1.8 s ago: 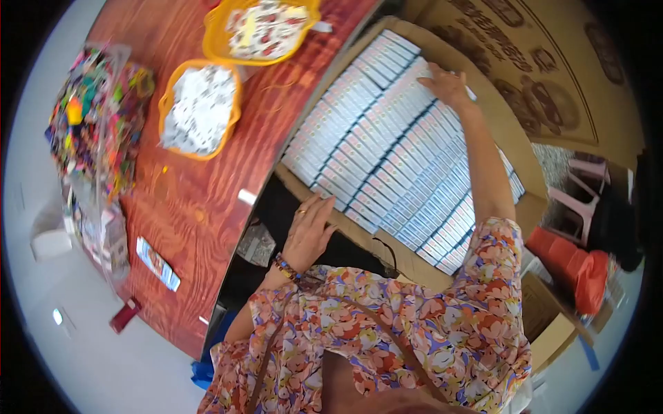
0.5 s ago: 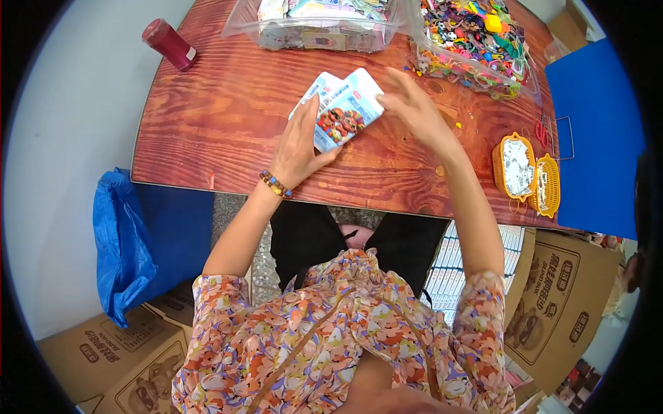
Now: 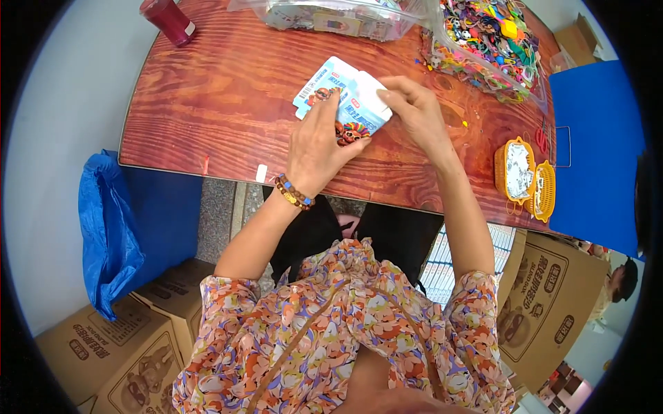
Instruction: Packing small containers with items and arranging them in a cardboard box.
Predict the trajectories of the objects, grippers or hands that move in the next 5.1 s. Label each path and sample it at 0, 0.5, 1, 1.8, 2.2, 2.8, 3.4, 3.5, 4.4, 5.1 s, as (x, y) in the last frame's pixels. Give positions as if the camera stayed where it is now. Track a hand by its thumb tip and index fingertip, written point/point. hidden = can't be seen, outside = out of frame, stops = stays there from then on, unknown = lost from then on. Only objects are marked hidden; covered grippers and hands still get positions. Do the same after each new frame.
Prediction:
small blue cartoon box: (358, 112) (365, 136) (368, 154) (371, 172) (370, 167) (370, 177) (372, 171) (368, 175) (294, 98) (291, 106)
left hand: (361, 144)/(337, 90) (360, 144)/(344, 113) (362, 161)/(358, 124) (364, 175)/(358, 132) (367, 172)/(355, 122) (365, 176)/(361, 141) (367, 162)/(367, 136) (363, 166)/(364, 143) (326, 123)/(287, 84) (318, 132)/(280, 95)
right hand: (381, 93)/(374, 88) (390, 126)/(387, 110) (395, 134)/(388, 124) (395, 144)/(381, 133) (395, 152)/(383, 133) (389, 162)/(381, 138) (391, 150)/(382, 138) (390, 151)/(380, 139) outside outside

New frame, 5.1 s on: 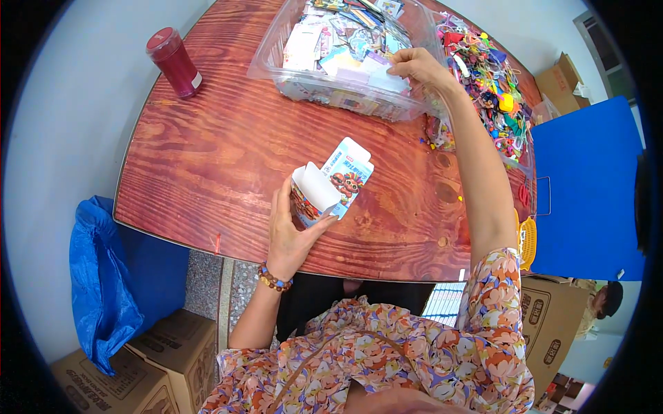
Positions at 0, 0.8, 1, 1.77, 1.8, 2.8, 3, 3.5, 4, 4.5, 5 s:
small blue cartoon box: (313, 196) (354, 193) (363, 202) (385, 200) (382, 201) (410, 178) (421, 187) (415, 189) (419, 198) (431, 217) (445, 233)
white and purple flat packet: (379, 75) (398, 155) (398, 183) (390, 191) (387, 192) (415, 171) (417, 175) (420, 184) (424, 194) (438, 212) (450, 229)
small silvery packet: hidden hidden hidden hidden hidden (454, 159) (440, 181) hidden hidden hidden hidden
left hand: (333, 218)/(295, 176) (363, 215)/(336, 174) (375, 220)/(349, 177) (393, 222)/(367, 179) (389, 222)/(364, 179) (405, 202)/(397, 153) (416, 208)/(412, 161) (414, 211)/(407, 164) (414, 219)/(413, 172) (431, 238)/(428, 192) (439, 255)/(444, 210)
right hand: (385, 71)/(390, 71) (430, 153)/(427, 137) (427, 182)/(424, 170) (424, 211)/(427, 200) (426, 208)/(429, 197) (468, 158)/(461, 159) (451, 184)/(444, 186) (472, 144)/(467, 136) (494, 125)/(493, 123) (443, 206)/(443, 201) (497, 235)/(503, 228)

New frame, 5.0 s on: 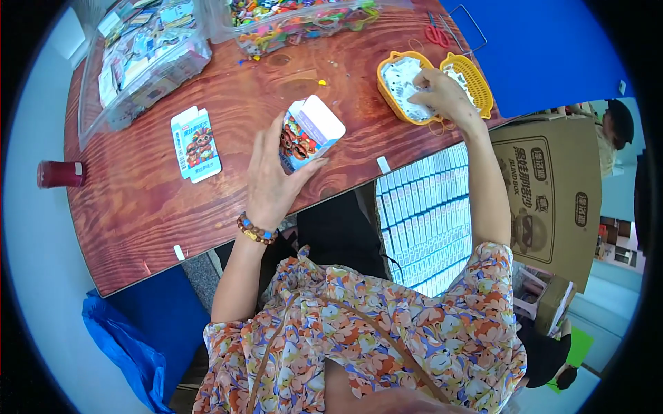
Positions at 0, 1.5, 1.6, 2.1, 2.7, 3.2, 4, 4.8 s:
small blue cartoon box: (306, 135) (353, 128) (355, 129) (348, 126) (336, 132) (330, 136) (293, 133) (276, 166)
white and purple flat packet: (310, 126) (357, 121) (355, 122) (349, 123) (341, 125) (334, 128) (294, 121) (271, 144)
small white sachet: hidden (388, 106) (361, 115) (357, 107) hidden hidden hidden hidden
left hand: (320, 161)/(281, 113) (355, 156)/(330, 105) (359, 157)/(333, 106) (355, 153)/(326, 106) (345, 159)/(319, 112) (340, 162)/(311, 114) (314, 154)/(266, 119) (262, 177)/(247, 154)
right hand: (416, 94)/(422, 83) (395, 96)/(392, 97) (370, 115)/(369, 110) (371, 117)/(360, 109) (451, 86)/(457, 77) (468, 73)/(463, 70) (318, 144)/(309, 122) (293, 149)/(283, 136)

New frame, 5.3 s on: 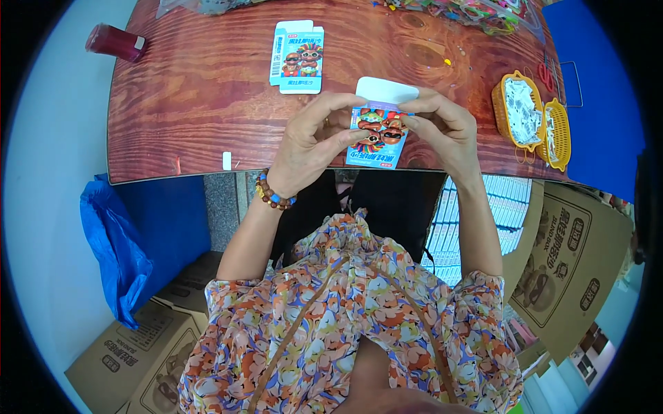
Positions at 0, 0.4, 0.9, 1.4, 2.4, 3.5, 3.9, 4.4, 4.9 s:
small blue cartoon box: (378, 132) (377, 143) (372, 152) (369, 154) (397, 179) (487, 245) (480, 273) (509, 240) (461, 252)
left hand: (362, 134)/(365, 104) (361, 143)/(361, 109) (362, 150)/(357, 115) (360, 149)/(359, 109) (382, 173)/(387, 147) (489, 230)/(504, 223) (496, 217)/(511, 215) (505, 241)/(511, 229) (461, 250)/(473, 237)
right hand: (406, 124)/(399, 103) (403, 117)/(392, 107) (394, 128)/(381, 117) (391, 135)/(377, 121) (405, 191)/(400, 172) (478, 253)/(481, 248) (477, 276)/(479, 275) (504, 246)/(509, 245) (509, 247)/(507, 246)

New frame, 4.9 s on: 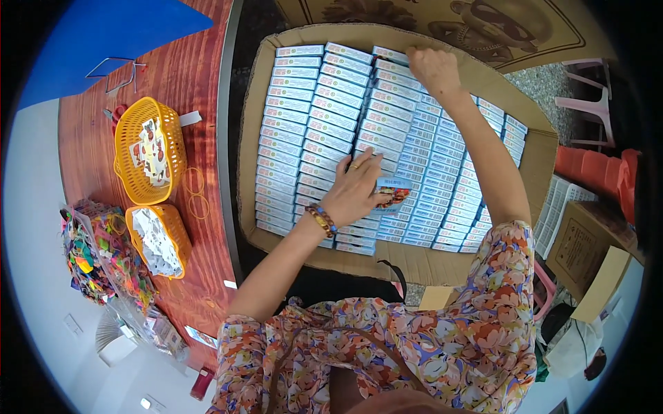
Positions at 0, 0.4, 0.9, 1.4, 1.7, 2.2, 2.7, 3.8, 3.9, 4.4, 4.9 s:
small blue cartoon box: (392, 195) (392, 196) (392, 196) (384, 203) (391, 213) (365, 215) (345, 245) (293, 236) (295, 235) (363, 244) (414, 174)
small blue cartoon box: (394, 56) (401, 57) (466, 94) (427, 93) (438, 99) (435, 112) (343, 209) (395, 237) (397, 237) (395, 244) (395, 244)
left hand: (387, 196)/(379, 161) (389, 201)/(376, 184) (390, 200)/(376, 184) (381, 208)/(368, 194) (386, 218)/(372, 201) (361, 223)/(351, 206) (334, 239)/(334, 225) (279, 244)/(272, 234) (283, 245)/(275, 235) (342, 246)/(338, 234) (347, 113)/(339, 87)
right hand: (421, 60)/(419, 62) (422, 66)/(426, 57) (475, 112)/(483, 108) (423, 112)/(434, 109) (435, 115)/(445, 112) (429, 133)/(442, 125) (372, 234)/(364, 215) (413, 248)/(408, 231) (412, 249)/(408, 228) (389, 240)/(389, 215) (415, 181)/(418, 168)

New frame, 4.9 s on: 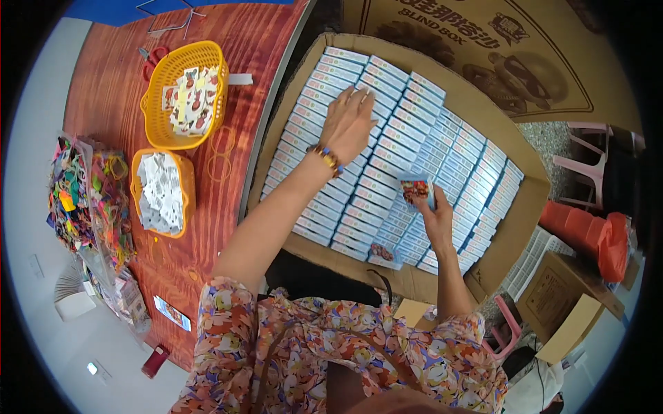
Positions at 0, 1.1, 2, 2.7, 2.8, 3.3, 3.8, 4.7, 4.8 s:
small blue cartoon box: (417, 191) (393, 69) (386, 72) (381, 68) stops
small blue cartoon box: (384, 255) (384, 255) (384, 255) (384, 255) (384, 255) (384, 255) (392, 252) (427, 88) (421, 87)
left hand: (372, 122)/(372, 97) (376, 91)/(384, 76) (368, 96)/(383, 82) (370, 101)/(384, 85) (368, 100)/(382, 84) (405, 105)/(408, 82) (432, 118)/(431, 83) (419, 131)/(425, 103) (418, 131)/(425, 104)
right hand: (417, 198)/(421, 188) (404, 81)/(411, 69) (399, 81)/(393, 70) (380, 74)/(381, 69) (378, 76)/(379, 69) (407, 238)/(409, 224) (400, 265)/(400, 253) (437, 98)/(435, 84) (430, 96)/(427, 85)

